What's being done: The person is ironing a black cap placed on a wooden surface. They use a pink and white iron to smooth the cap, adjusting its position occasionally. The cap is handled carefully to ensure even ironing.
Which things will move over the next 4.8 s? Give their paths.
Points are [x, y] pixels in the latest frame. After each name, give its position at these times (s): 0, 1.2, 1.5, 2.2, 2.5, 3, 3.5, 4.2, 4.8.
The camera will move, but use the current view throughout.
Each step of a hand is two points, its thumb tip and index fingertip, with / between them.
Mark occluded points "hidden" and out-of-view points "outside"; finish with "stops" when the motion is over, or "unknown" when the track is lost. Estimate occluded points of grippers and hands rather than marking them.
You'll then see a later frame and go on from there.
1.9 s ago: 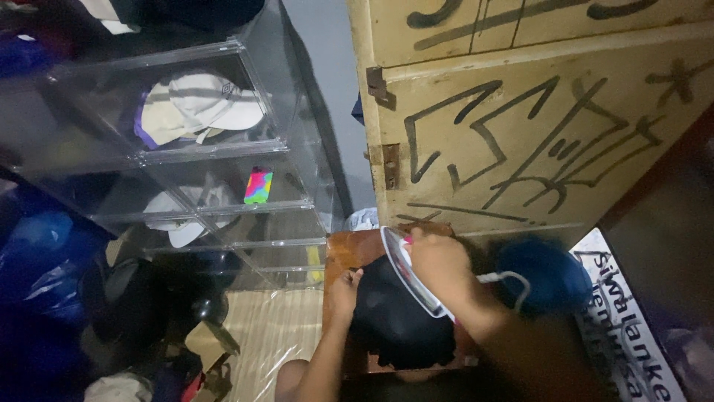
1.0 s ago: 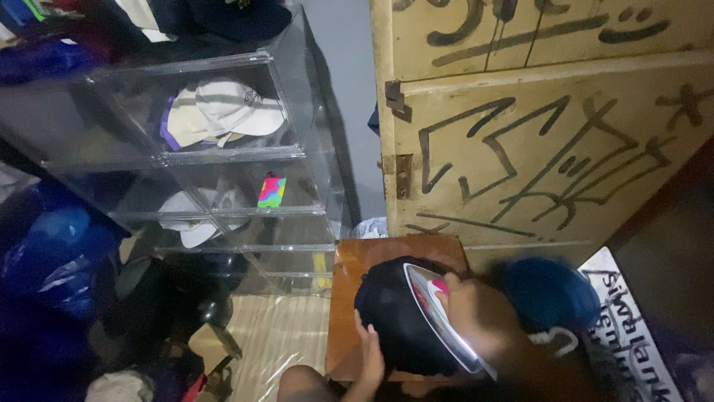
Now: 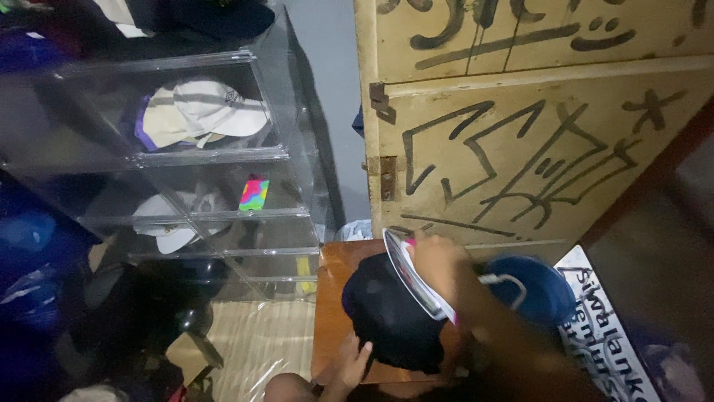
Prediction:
pink and white iron: [419, 274] [401, 266] [431, 302] [425, 291] [390, 266] [423, 287] [407, 278] [412, 276] [417, 277]
left hand: [368, 341]/[366, 323] [372, 348]/[368, 328] [373, 351]/[369, 331] [373, 352]/[367, 329] [371, 349]/[368, 330] [373, 354]/[365, 333] [370, 354]/[365, 332] [376, 355]/[369, 340] [378, 352]/[372, 330]
right hand: [409, 246]/[422, 242] [384, 244]/[398, 237] [426, 280]/[427, 278] [416, 275]/[430, 270] [374, 247]/[397, 248] [419, 276]/[424, 262] [399, 263]/[405, 251] [399, 260]/[413, 254] [407, 254]/[421, 251]

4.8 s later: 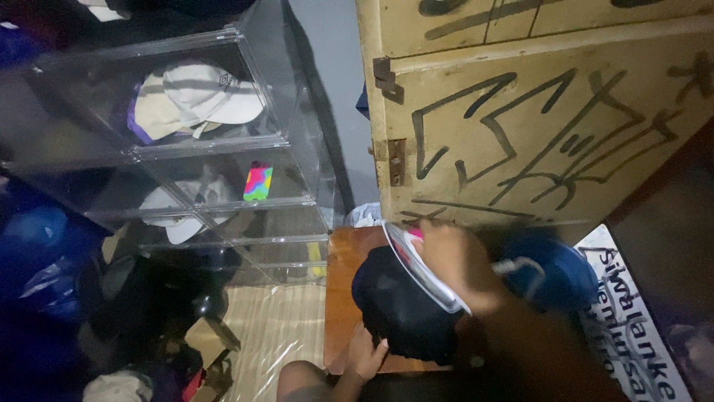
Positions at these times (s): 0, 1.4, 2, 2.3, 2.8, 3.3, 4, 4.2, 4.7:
pink and white iron: [425, 266] [407, 258] [387, 253] [441, 285] [391, 252] [421, 267] [440, 286] [392, 250] [445, 288]
right hand: [415, 242]/[430, 239] [389, 240]/[405, 236] [373, 238]/[390, 234] [431, 273]/[445, 268] [374, 237]/[391, 225] [411, 252]/[427, 247] [432, 273]/[434, 259] [380, 238]/[393, 229] [439, 276]/[441, 261]

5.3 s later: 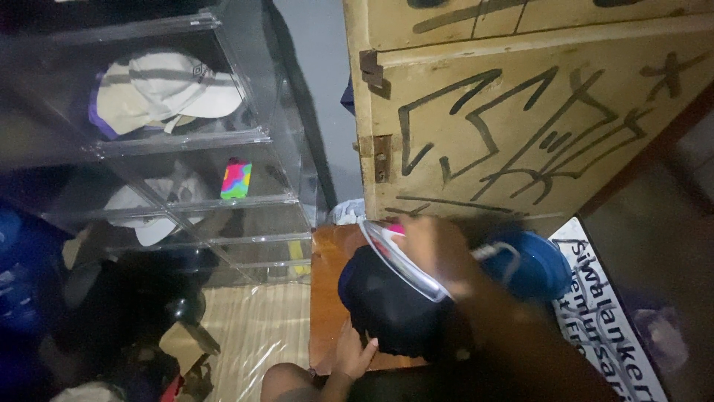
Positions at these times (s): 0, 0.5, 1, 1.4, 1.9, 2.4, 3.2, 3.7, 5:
pink and white iron: [404, 258] [418, 245] [435, 258] [428, 272] [395, 250] [390, 249] [413, 263] [411, 259] [460, 295]
right hand: [393, 240]/[407, 235] [409, 221]/[426, 228] [426, 237]/[431, 232] [414, 251]/[431, 248] [377, 229]/[384, 222] [368, 231]/[383, 220] [391, 245]/[412, 233] [387, 241]/[406, 231] [457, 287]/[469, 284]

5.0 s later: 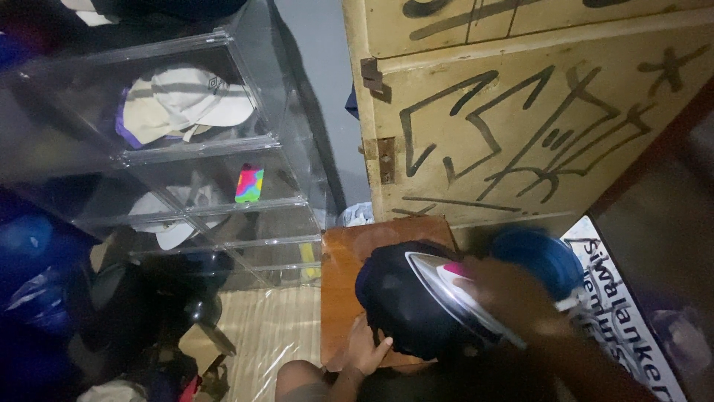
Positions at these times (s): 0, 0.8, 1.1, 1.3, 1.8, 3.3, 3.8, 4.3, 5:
pink and white iron: [460, 293] [457, 315] [474, 290] [459, 316] [458, 312] [449, 312] [447, 322] [446, 319] [458, 271]
left hand: [392, 333]/[381, 310] [390, 333]/[379, 308] [390, 333]/[382, 308] [388, 336]/[378, 336] [388, 334]/[380, 311] [387, 333]/[373, 308] [387, 333]/[372, 309] [386, 332]/[372, 305] [365, 320]/[339, 287]
right hand: [457, 285]/[469, 282] [453, 342]/[486, 330] [478, 295]/[506, 294] [457, 344]/[486, 328] [460, 334]/[486, 317] [449, 337]/[469, 314] [451, 354]/[470, 332] [446, 344]/[462, 323] [446, 248]/[480, 266]

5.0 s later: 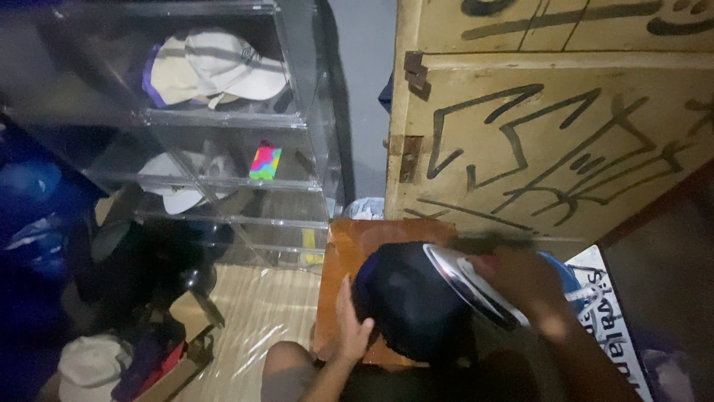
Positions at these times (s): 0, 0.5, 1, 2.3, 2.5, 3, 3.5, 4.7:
pink and white iron: [474, 284] [446, 274] [457, 272] [469, 287] [472, 286] [471, 282] [456, 300] [443, 266]
black cap with blue brim: [411, 299] [411, 298] [398, 295] [422, 310] [421, 308] [404, 300] stops
left hand: [369, 319]/[346, 281] [360, 263]/[358, 265] [347, 295]/[344, 293] [382, 338]/[383, 334] [387, 315]/[388, 316] [380, 334]/[377, 320] [384, 335]/[386, 333] [386, 335]/[382, 345]
right hand: [466, 259]/[497, 282] [440, 246]/[464, 260] [456, 256]/[465, 242] [471, 267]/[477, 268] [474, 265]/[481, 266] [473, 263]/[480, 255] [460, 267]/[462, 277] [452, 237]/[450, 238]

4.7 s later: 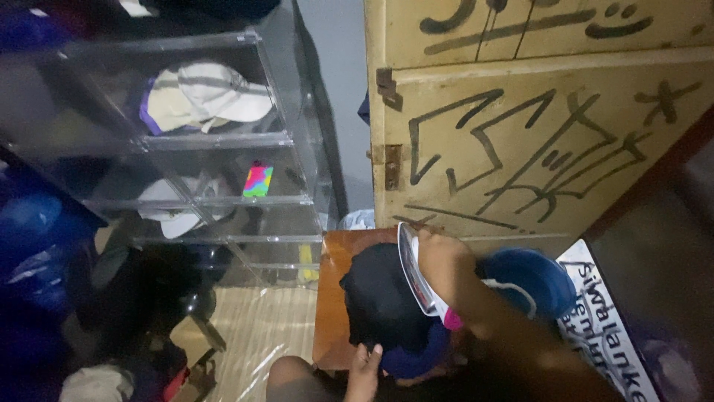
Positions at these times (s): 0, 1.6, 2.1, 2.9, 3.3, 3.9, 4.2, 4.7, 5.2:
pink and white iron: [424, 271] [420, 268] [419, 269] [418, 281] [426, 293] [428, 303] [419, 272] [419, 275] [416, 277]
left hand: [378, 346]/[375, 356] [327, 314]/[322, 302] unknown
right hand: [430, 243]/[428, 244] [427, 241]/[425, 242] [424, 242]/[429, 248] [425, 247]/[428, 256] [420, 275]/[430, 270] [414, 283]/[431, 277] [428, 243]/[433, 232] [430, 246]/[429, 252] [427, 249]/[423, 253]

